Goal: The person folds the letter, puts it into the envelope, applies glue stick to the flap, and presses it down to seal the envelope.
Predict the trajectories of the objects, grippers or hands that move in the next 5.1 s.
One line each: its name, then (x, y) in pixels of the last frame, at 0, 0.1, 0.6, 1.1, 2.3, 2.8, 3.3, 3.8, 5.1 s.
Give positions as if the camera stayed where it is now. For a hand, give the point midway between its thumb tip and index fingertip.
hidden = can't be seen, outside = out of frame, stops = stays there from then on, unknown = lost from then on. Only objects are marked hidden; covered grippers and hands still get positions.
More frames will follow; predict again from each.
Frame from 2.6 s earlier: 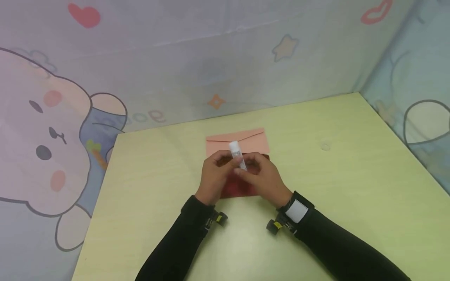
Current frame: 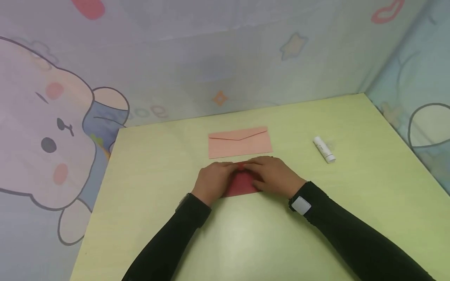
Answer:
dark red envelope: (243, 180) (243, 180) (243, 176) (244, 175) (245, 176) (246, 176) (245, 175) (248, 176) (246, 169)
left hand: (240, 167) (241, 168) (240, 167) (239, 171) (242, 169) (226, 175) (238, 172) (233, 171) (228, 165)
right hand: (253, 170) (251, 171) (251, 173) (251, 172) (250, 167) (266, 166) (249, 170) (270, 167) (270, 161)

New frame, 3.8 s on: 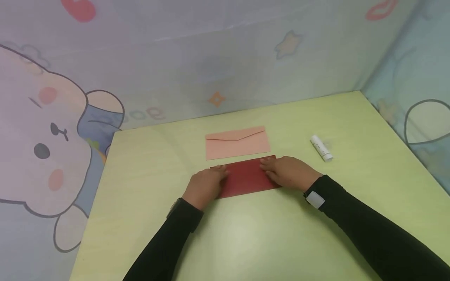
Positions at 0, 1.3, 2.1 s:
left hand: (230, 172) (226, 165) (221, 166)
right hand: (267, 168) (267, 161) (272, 156)

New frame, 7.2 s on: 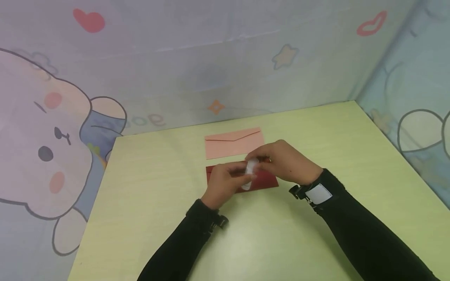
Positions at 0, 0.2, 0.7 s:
clear glue stick cap: (253, 163) (253, 162) (242, 155)
left hand: (259, 170) (260, 169) (252, 163)

